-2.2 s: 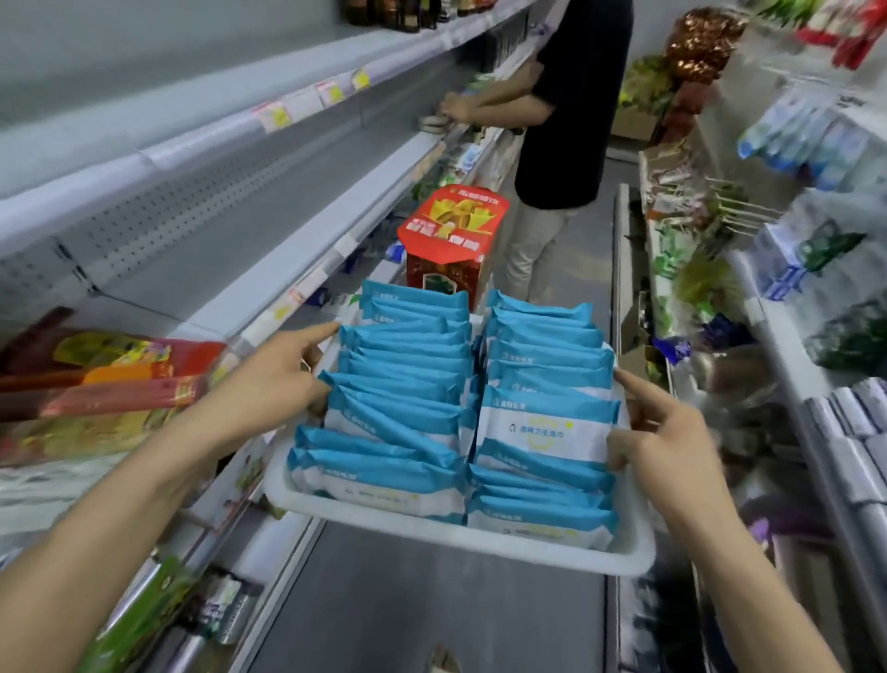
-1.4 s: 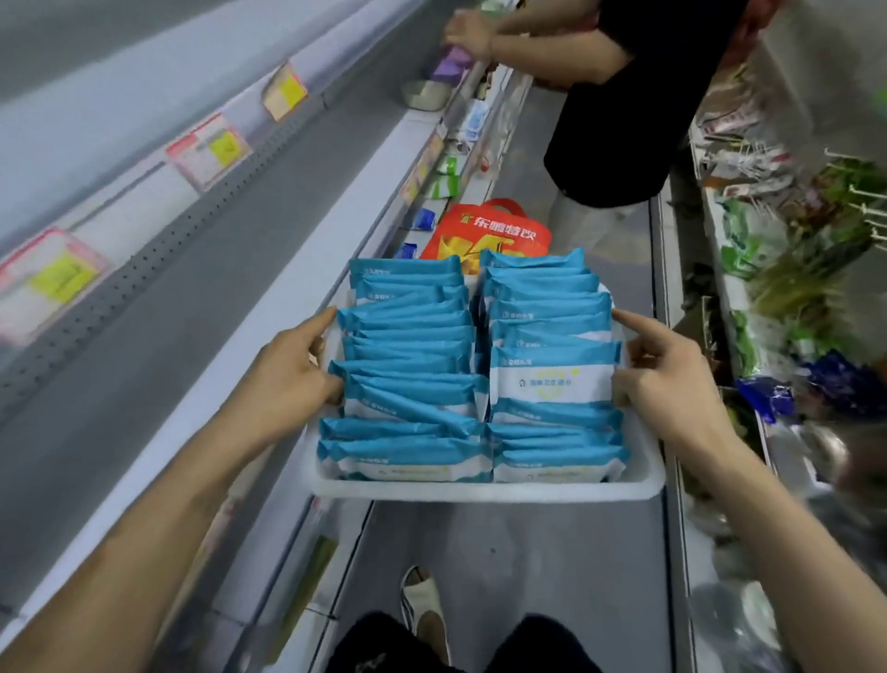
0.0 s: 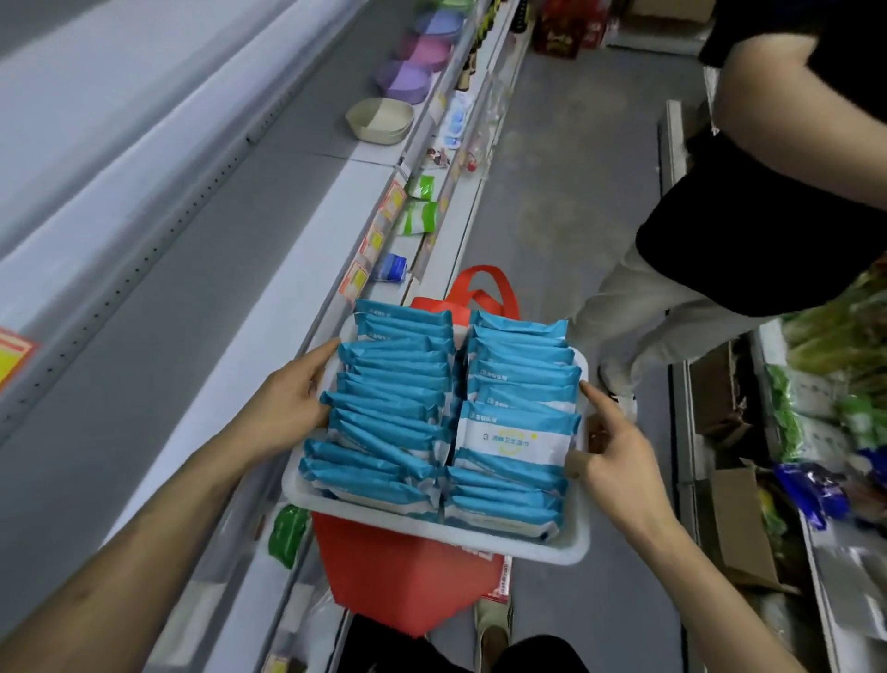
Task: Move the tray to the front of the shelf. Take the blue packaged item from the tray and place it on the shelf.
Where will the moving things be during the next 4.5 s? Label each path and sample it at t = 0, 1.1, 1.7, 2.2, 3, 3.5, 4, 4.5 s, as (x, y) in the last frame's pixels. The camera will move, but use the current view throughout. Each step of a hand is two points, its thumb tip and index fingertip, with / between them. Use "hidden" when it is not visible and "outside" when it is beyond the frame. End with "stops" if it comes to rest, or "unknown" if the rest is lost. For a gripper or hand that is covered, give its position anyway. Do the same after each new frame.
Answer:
blue and white wipes packet: hidden hidden (379, 503) (316, 493) (188, 562) (127, 613) (180, 576) outside
blue and white wipes packet: hidden hidden hidden hidden (339, 436) (352, 437) (366, 443) (266, 291)
left hand: (339, 394)/(356, 339) (312, 466)/(333, 442) (332, 512)/(364, 513) (263, 509)/(312, 505) (115, 626)/(184, 573) (48, 665)/(118, 634) (104, 608)/(179, 588) outside
right hand: (573, 466)/(577, 380) (542, 455)/(538, 432) (459, 439)/(439, 420) (349, 470)/(336, 460) (375, 497)/(329, 485) (354, 518)/(326, 502) (373, 520)/(343, 518) (139, 343)/(22, 378)

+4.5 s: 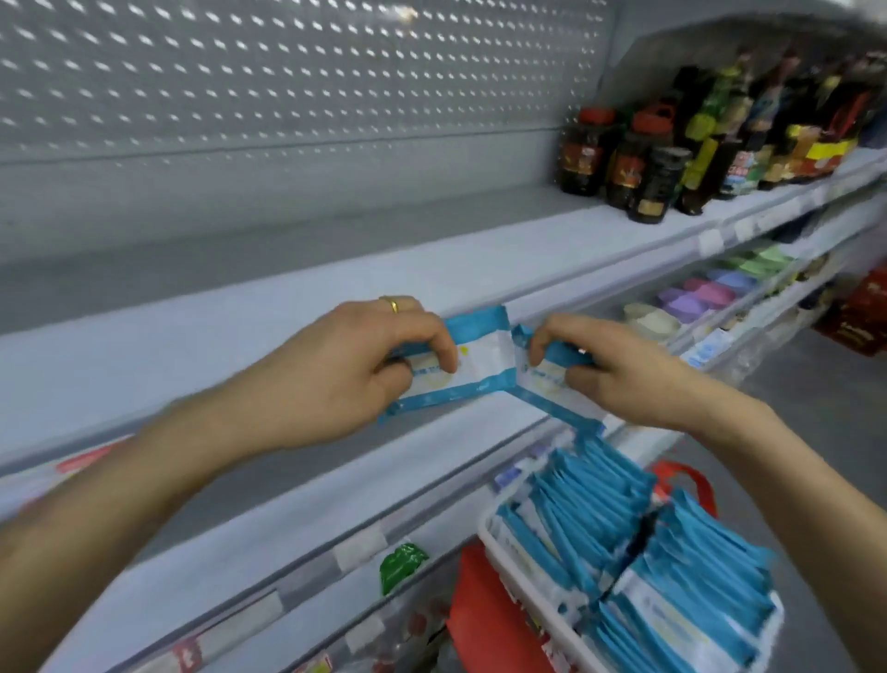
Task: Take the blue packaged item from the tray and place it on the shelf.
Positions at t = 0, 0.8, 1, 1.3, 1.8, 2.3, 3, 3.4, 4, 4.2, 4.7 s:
blue and white wipes packet: (450, 361) outside outside outside outside hidden hidden hidden hidden hidden hidden
blue and white wipes packet: (557, 382) (175, 239) (167, 251) (194, 261) (89, 249) outside outside stops
blue and white wipes packet: hidden hidden hidden hidden hidden hidden hidden hidden (569, 534) (573, 542) (549, 543)
left hand: (386, 364)/(442, 363) outside outside outside outside outside outside/(55, 216) (365, 259)/(400, 260) (513, 525)/(536, 532) (510, 541)/(534, 548) (506, 545)/(533, 571)
right hand: (565, 367)/(532, 355) (158, 204)/(92, 214) (146, 216)/(84, 224) (164, 229)/(107, 234) (44, 209)/outside outside (212, 210)/(161, 201) (484, 277)/(454, 261) (599, 557)/(584, 536) (595, 556)/(583, 539) (567, 570)/(551, 544)

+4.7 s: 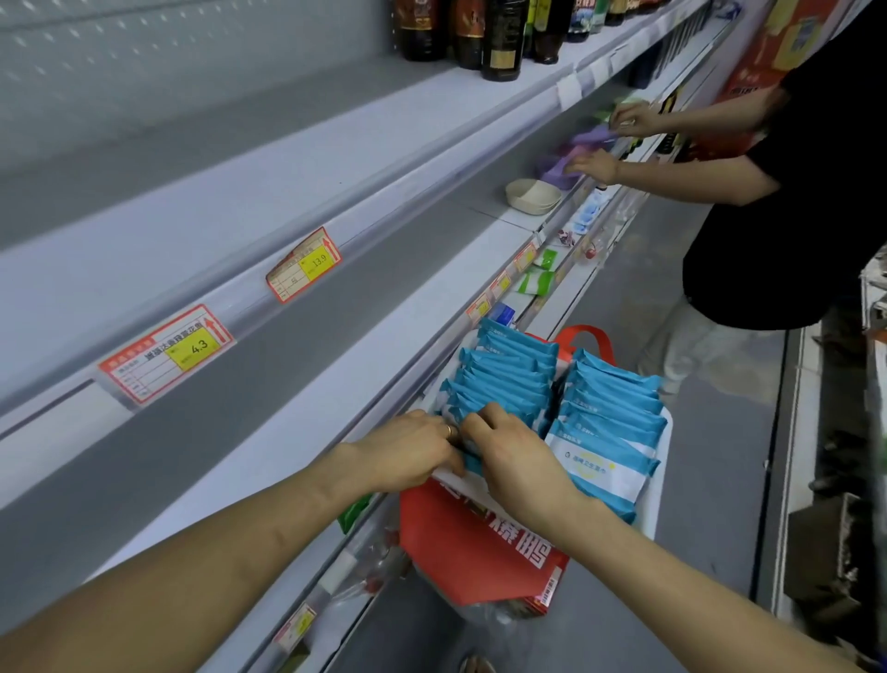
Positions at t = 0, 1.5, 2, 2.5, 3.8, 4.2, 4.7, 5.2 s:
blue and white wipes packet: (460, 465) outside outside hidden outside stops
blue and white wipes packet: (471, 441) outside outside outside hidden hidden hidden hidden
left hand: (433, 457)/(464, 471) outside unknown
right hand: (493, 459)/(474, 442) (4, 152)/outside outside outside outside (221, 188)/(165, 165) (495, 378)/(480, 366) (503, 449)/(483, 421)

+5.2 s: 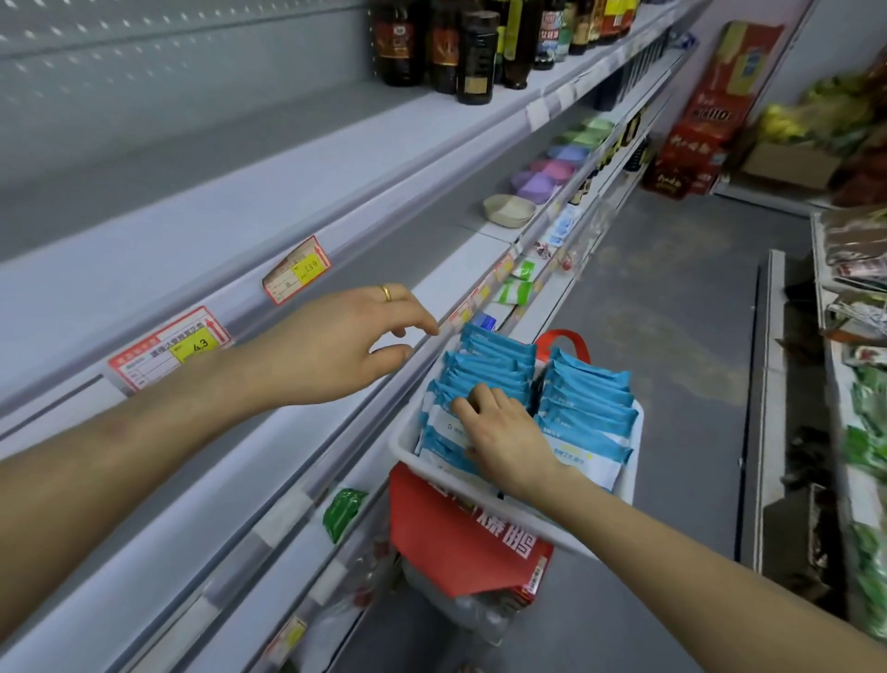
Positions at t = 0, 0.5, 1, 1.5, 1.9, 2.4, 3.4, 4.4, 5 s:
blue and white wipes packet: (582, 455) (582, 455) (572, 428) (586, 441) (531, 392) (360, 178) outside hidden hidden
blue and white wipes packet: hidden hidden (474, 450) (473, 460) (477, 459) (328, 257) hidden outside outside
left hand: (408, 346)/(439, 330) (412, 376)/(439, 364) (450, 434)/(473, 426) (464, 453)/(475, 459) (444, 441)/(474, 450) (245, 256)/(307, 246) unknown
right hand: (487, 444)/(468, 418) (493, 449)/(465, 437) (606, 446)/(573, 426) (613, 467)/(586, 445) (561, 405)/(527, 393) (403, 182)/(367, 182) outside outside (235, 213)/(197, 197)

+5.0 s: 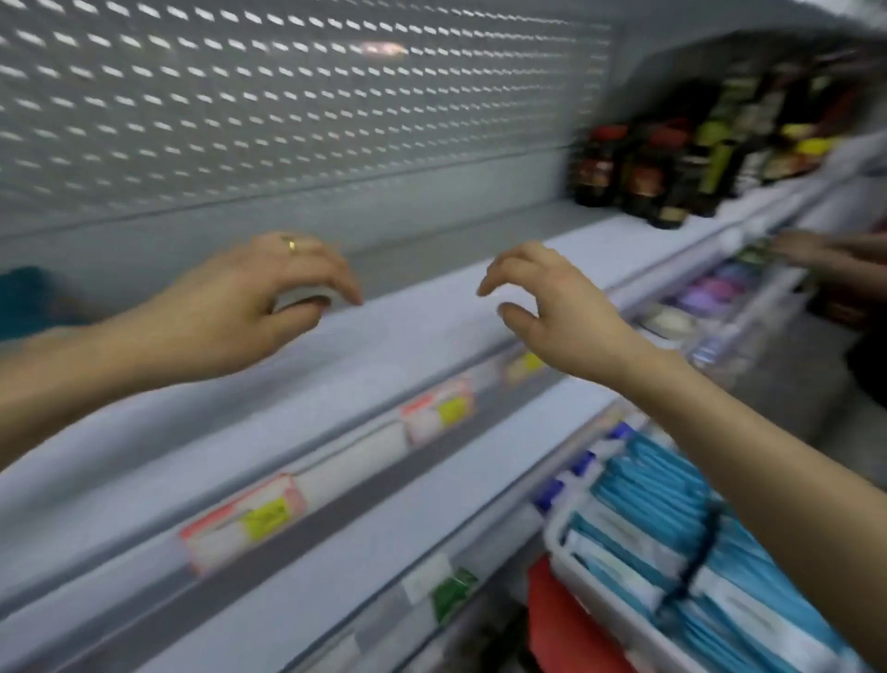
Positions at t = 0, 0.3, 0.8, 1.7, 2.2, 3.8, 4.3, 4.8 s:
blue and white wipes packet: hidden (784, 623) (767, 613) (772, 610) (762, 538) outside outside hidden
blue and white wipes packet: hidden (638, 542) (638, 542) (646, 549) (638, 562) outside outside outside
left hand: (325, 304)/(355, 302) (592, 398)/(617, 395) (628, 535)/(658, 540) (625, 526)/(643, 541) (631, 562)/(646, 572) outside outside outside
right hand: (510, 312)/(487, 296) (708, 457)/(682, 438) (799, 667)/(773, 633) (807, 651)/(755, 623) (790, 569)/(744, 540) (34, 311)/outside outside (141, 297)/(78, 282)

